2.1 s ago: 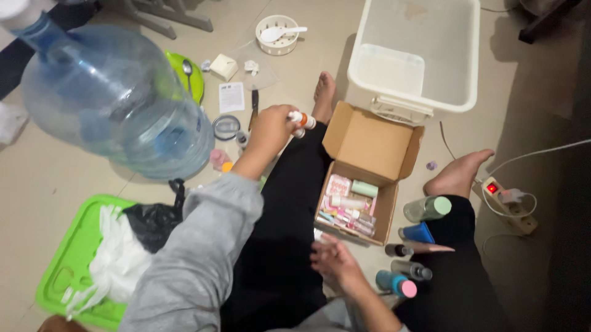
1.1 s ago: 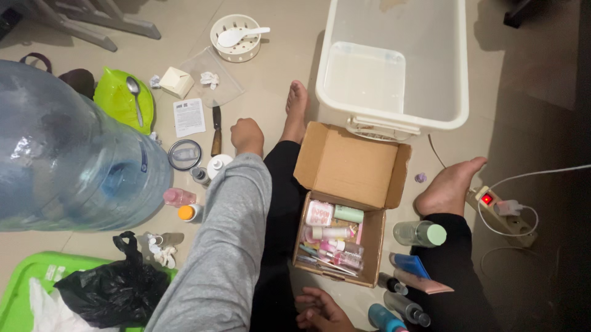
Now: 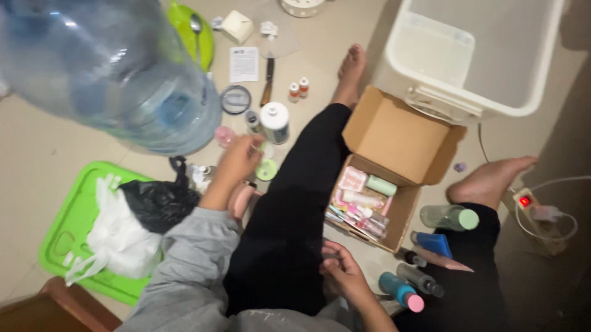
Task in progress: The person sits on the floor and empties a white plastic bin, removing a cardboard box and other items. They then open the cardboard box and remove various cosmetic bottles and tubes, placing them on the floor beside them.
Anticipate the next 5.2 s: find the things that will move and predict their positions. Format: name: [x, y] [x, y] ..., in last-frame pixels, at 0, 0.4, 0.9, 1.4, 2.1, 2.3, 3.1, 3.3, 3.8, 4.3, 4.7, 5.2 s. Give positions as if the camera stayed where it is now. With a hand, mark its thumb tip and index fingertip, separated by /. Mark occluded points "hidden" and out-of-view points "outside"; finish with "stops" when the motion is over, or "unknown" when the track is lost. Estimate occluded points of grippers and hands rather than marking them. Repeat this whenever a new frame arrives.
clear round container with green label: [267, 150] [267, 150] [267, 150] [265, 148] [262, 145] [260, 145] [264, 145] [265, 145] [282, 162] [342, 221] [413, 292] [420, 314]
left hand: [262, 156]/[264, 140] [265, 179]/[270, 163] [317, 128]/[322, 110] [314, 106]/[312, 101] [269, 160]/[269, 158] [264, 161]/[266, 149] [271, 171]/[276, 158] [268, 161]/[264, 138] [252, 191]/[277, 134] [328, 243]/[354, 221] [396, 330]/[408, 266] [401, 318]/[437, 290]
right hand: [326, 262]/[325, 244] [324, 262]/[323, 244] [325, 255]/[324, 240] [322, 265]/[321, 248] [326, 262]/[324, 248] [326, 259]/[325, 246] [326, 256]/[325, 244] [326, 254]/[325, 243] [325, 257]/[323, 244] [358, 253]/[343, 242] [436, 310]/[421, 283] outside

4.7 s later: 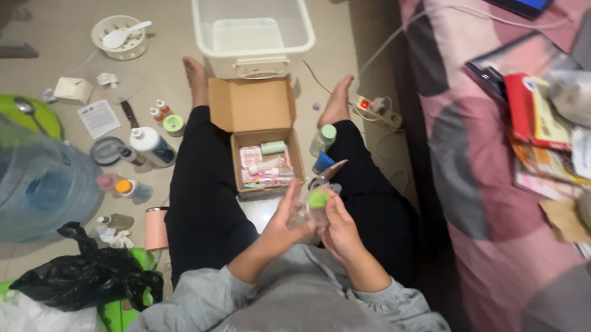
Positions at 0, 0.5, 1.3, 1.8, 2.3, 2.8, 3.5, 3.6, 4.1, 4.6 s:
clear round container with green label: [319, 203] [326, 214] [314, 222] [319, 224] [314, 220] [312, 224] [315, 227] stops
left hand: [308, 226]/[295, 182] [304, 215]/[317, 184] [295, 201]/[323, 201] [295, 200]/[325, 199] [294, 202]/[325, 208] [296, 206]/[325, 209] [302, 208]/[329, 211] [304, 210]/[332, 214] [305, 213]/[332, 216] [307, 214]/[330, 224]
right hand: [331, 201]/[317, 192] [312, 231]/[344, 184] [325, 231]/[321, 195] [366, 208]/[341, 195] [336, 221]/[338, 209] [336, 233]/[325, 219] [326, 237]/[325, 228] [325, 240]/[326, 229] [322, 238]/[325, 232] [325, 236]/[330, 235]

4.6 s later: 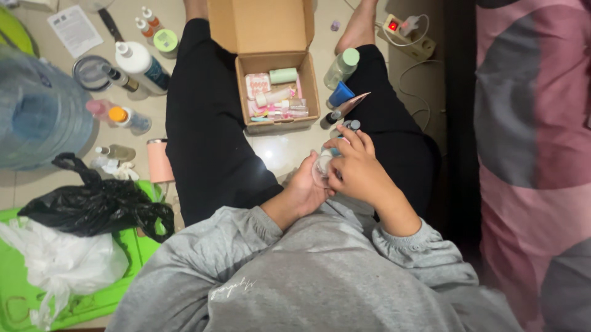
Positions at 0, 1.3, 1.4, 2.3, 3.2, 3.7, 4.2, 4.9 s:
clear round container with green label: [324, 168] [379, 177] [377, 174] [392, 168] [336, 146] [317, 150] [290, 145] [169, 53]
left hand: [312, 151]/[337, 162] [373, 152]/[387, 176] [371, 149]/[386, 173] [383, 140]/[399, 163] [313, 128]/[341, 130] [301, 134]/[335, 141] [290, 143]/[303, 140] [177, 50]/[173, 48]
right hand: [332, 175]/[337, 174] outside outside outside [351, 158]/[352, 138] [317, 172]/[322, 151] [295, 164]/[299, 142] [284, 178]/[282, 150]

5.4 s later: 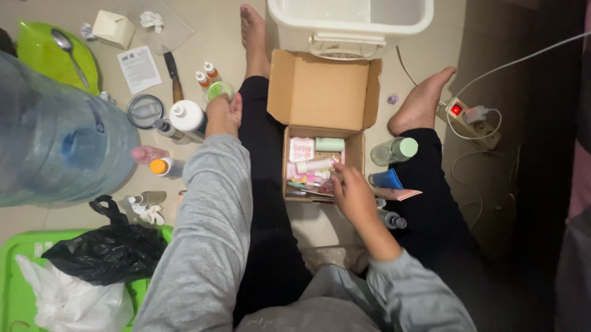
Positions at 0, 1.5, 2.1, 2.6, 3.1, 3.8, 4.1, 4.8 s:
small mint green bottle: [330, 145] [334, 228] [343, 218] [342, 229] [351, 222] stops
frosted bottle with cream cap: [315, 165] hidden [329, 172] [336, 201] [336, 231] hidden hidden [205, 68]
left hand: [225, 93]/[225, 94] [306, 160]/[307, 155] [319, 173]/[302, 141] [321, 195]/[310, 166] [340, 235]/[339, 219] [333, 232]/[338, 218] [334, 233]/[339, 216] [208, 66]/[186, 48]
right hand: [334, 179]/[336, 165] [332, 235]/[337, 221] [338, 228]/[349, 205] [336, 243]/[352, 210] [361, 240]/[363, 227] [371, 228]/[368, 211] [363, 220]/[364, 203] [316, 190]/[317, 182]

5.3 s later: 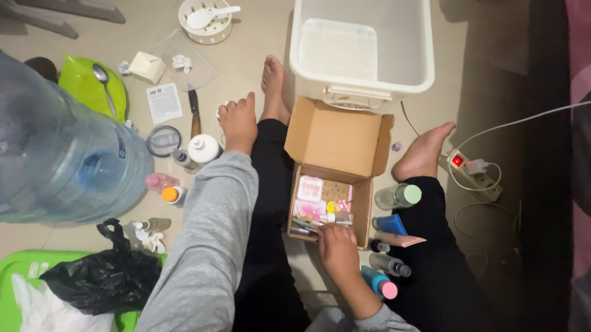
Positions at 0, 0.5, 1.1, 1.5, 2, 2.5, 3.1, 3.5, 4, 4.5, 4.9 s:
frosted bottle with cream cap: [241, 107] [248, 106] [252, 122] [252, 122] [252, 122] [252, 122] [252, 122] [246, 126] [237, 133] [226, 140] hidden
glass dropper bottle with white top: [339, 218] [339, 218] hidden hidden hidden hidden hidden hidden [326, 207] [325, 217] [323, 232]
left hand: [247, 112]/[251, 97] [251, 123]/[251, 101] [326, 219]/[335, 213] [365, 293]/[367, 259] [349, 272]/[371, 263] [321, 245]/[332, 227] [319, 250]/[333, 248] [265, 124]/[262, 107] [263, 114]/[263, 113] [226, 156]/[219, 139] [204, 185]/[202, 168]
right hand: [320, 234]/[322, 228] [321, 232]/[324, 227] [349, 246]/[336, 225] [385, 260]/[345, 241] [374, 269]/[365, 237] [349, 287]/[333, 256] [334, 227]/[334, 211] [330, 223]/[329, 211] [327, 220]/[329, 204] [328, 224]/[330, 210] [324, 239]/[326, 224]

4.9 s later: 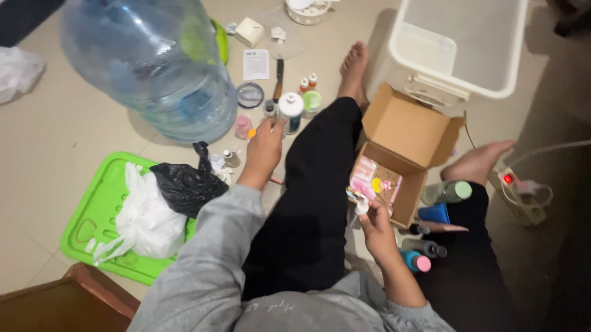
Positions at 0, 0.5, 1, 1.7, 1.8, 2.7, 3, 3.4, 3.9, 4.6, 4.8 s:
glass dropper bottle with white top: [363, 208] [379, 219] [396, 227] [369, 207] [366, 186] [317, 91] [316, 94] [318, 92] [329, 99] stops
clear square case of pink press-on nails: [365, 168] [365, 168] [365, 168] [365, 168] [365, 168] [365, 168] [365, 168] [359, 167] [375, 182] [390, 236] [360, 247]
left hand: [278, 137]/[282, 121] [282, 140]/[286, 130] [307, 156]/[304, 145] [367, 198]/[369, 192] [361, 173]/[363, 167] [321, 93]/[316, 88] [318, 95]/[314, 91] [323, 96]/[316, 81] [343, 139]/[337, 126] [368, 188]/[371, 182] [364, 186]/[369, 181]
right hand: [361, 216]/[367, 204] [394, 220]/[383, 204] [424, 221]/[392, 205] [361, 219]/[387, 193] [360, 211]/[392, 188] [360, 202]/[365, 194] [367, 193]/[376, 184] [354, 174]/[365, 173] [385, 188]/[381, 185] [399, 249]/[395, 239] [370, 254]/[364, 250]

